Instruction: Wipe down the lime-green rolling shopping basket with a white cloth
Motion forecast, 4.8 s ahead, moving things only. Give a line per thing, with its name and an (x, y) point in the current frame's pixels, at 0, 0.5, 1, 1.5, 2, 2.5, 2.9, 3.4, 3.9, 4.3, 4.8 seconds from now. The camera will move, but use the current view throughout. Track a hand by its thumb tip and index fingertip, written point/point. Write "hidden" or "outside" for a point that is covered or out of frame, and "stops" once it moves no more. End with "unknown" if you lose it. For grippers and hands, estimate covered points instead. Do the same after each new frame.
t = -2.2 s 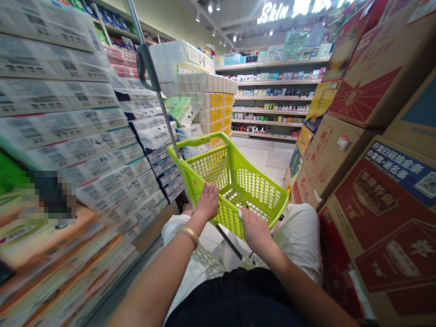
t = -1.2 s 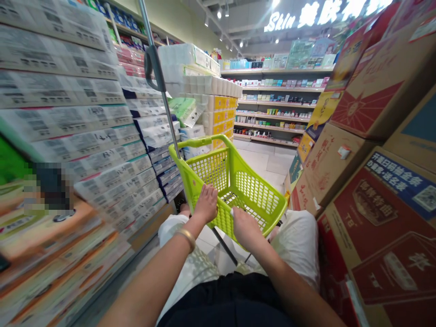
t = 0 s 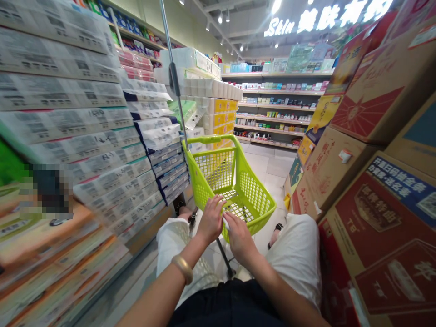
small white cloth: (225, 217) (255, 216) (244, 220) (230, 229) (225, 228) (234, 225) (254, 216) (245, 218) (228, 226) (243, 220) (251, 219)
left hand: (218, 215)/(227, 201) (231, 234)/(233, 218) (225, 233)/(228, 220) (224, 235)/(227, 223) (224, 235)/(227, 223) (224, 236)/(227, 223) stops
right hand: (232, 230)/(223, 215) (257, 222)/(250, 211) (246, 225)/(240, 218) (234, 231)/(227, 224) (228, 230)/(223, 226) (237, 224)/(234, 225) (253, 216)/(250, 219) (245, 219)/(243, 223) (229, 226)/(229, 230) (243, 220)/(241, 224) (249, 220)/(246, 221)

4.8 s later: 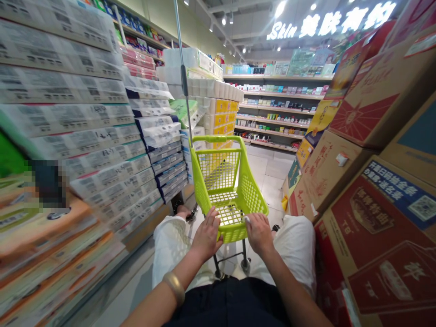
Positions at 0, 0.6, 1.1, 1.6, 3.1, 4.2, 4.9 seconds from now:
small white cloth: (247, 219) (246, 221) (230, 226) (224, 229) (248, 220) (230, 228) (246, 223)
right hand: (246, 219)/(242, 221) (246, 224)/(240, 219) (234, 229)/(227, 223) (226, 232)/(220, 225) (249, 223)/(243, 217) (232, 231)/(226, 225) (246, 226)/(240, 220)

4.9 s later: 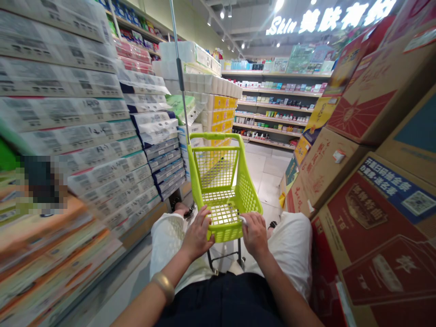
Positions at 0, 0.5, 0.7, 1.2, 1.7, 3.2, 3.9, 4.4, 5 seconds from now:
lime-green rolling shopping basket: (221, 187) (222, 186) (221, 186) (223, 186) (222, 187) (228, 193) (228, 195) (226, 195) (223, 195)
small white cloth: (243, 220) (230, 221) (246, 217) (249, 215) (242, 217) (242, 217) (235, 226) (237, 218) (236, 215)
left hand: (210, 234)/(213, 225) (215, 231)/(217, 223) (214, 231)/(216, 224) (212, 233)/(215, 223) (212, 232)/(215, 223) (214, 242)/(215, 217) (221, 246)/(218, 240) (221, 245)/(218, 242) (220, 247)/(216, 244)
right hand: (243, 223)/(237, 217) (231, 225)/(226, 219) (245, 219)/(240, 214) (247, 218)/(242, 213) (242, 219)/(237, 217) (245, 225)/(236, 218) (235, 227)/(227, 225) (236, 221)/(230, 221) (235, 217)/(230, 219)

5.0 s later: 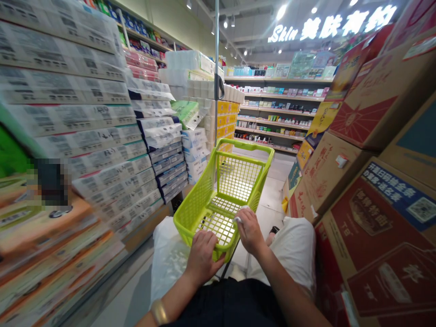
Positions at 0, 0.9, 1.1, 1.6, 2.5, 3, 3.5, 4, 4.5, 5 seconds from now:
small white cloth: (238, 219) (236, 222) (240, 213) (239, 217) (231, 239) (229, 239) (234, 228) (237, 219) (236, 226) (233, 230)
right hand: (238, 221)/(233, 223) (233, 228)/(229, 232) (239, 216)/(235, 219) (237, 221)/(232, 222) (229, 244)/(222, 243) (230, 237)/(224, 240) (233, 229)/(226, 228) (237, 220)/(231, 221) (235, 229)/(227, 226) (234, 236)/(225, 232)

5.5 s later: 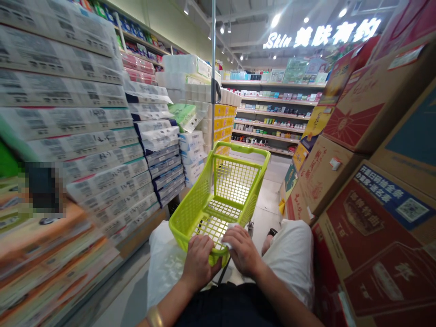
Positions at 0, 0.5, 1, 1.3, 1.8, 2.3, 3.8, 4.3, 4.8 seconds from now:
lime-green rolling shopping basket: (221, 202) (221, 201) (221, 202) (223, 202) (229, 201) (231, 197) (229, 200) (227, 203) (223, 206)
small white cloth: (228, 240) (226, 244) (235, 222) (226, 226) (214, 227) (217, 218) (217, 213) (220, 217) (260, 201)
left hand: (219, 254)/(214, 252) (219, 254)/(215, 251) (215, 257)/(210, 253) (202, 254)/(198, 250) (197, 240)/(203, 221) (211, 229)/(210, 210) (197, 221)/(194, 224) (194, 222)/(194, 209) (208, 229)/(208, 223)
right hand: (229, 245)/(220, 243) (226, 248)/(218, 247) (235, 225)/(228, 224) (227, 228)/(219, 224) (216, 230)/(209, 224) (221, 220)/(214, 215) (219, 215)/(214, 211) (222, 218)/(216, 213) (258, 205)/(252, 198)

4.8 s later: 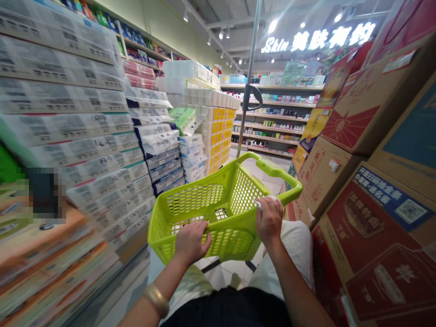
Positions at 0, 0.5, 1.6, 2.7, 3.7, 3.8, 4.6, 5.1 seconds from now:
small white cloth: (260, 204) (233, 216) (262, 203) (211, 228) (253, 207) (268, 200) (269, 199) (220, 226)
right hand: (258, 208)/(252, 201) (235, 219)/(229, 214) (261, 204)/(257, 201) (214, 229)/(208, 227) (254, 209)/(249, 205) (266, 202)/(261, 199) (267, 201)/(263, 198) (223, 226)/(217, 223)

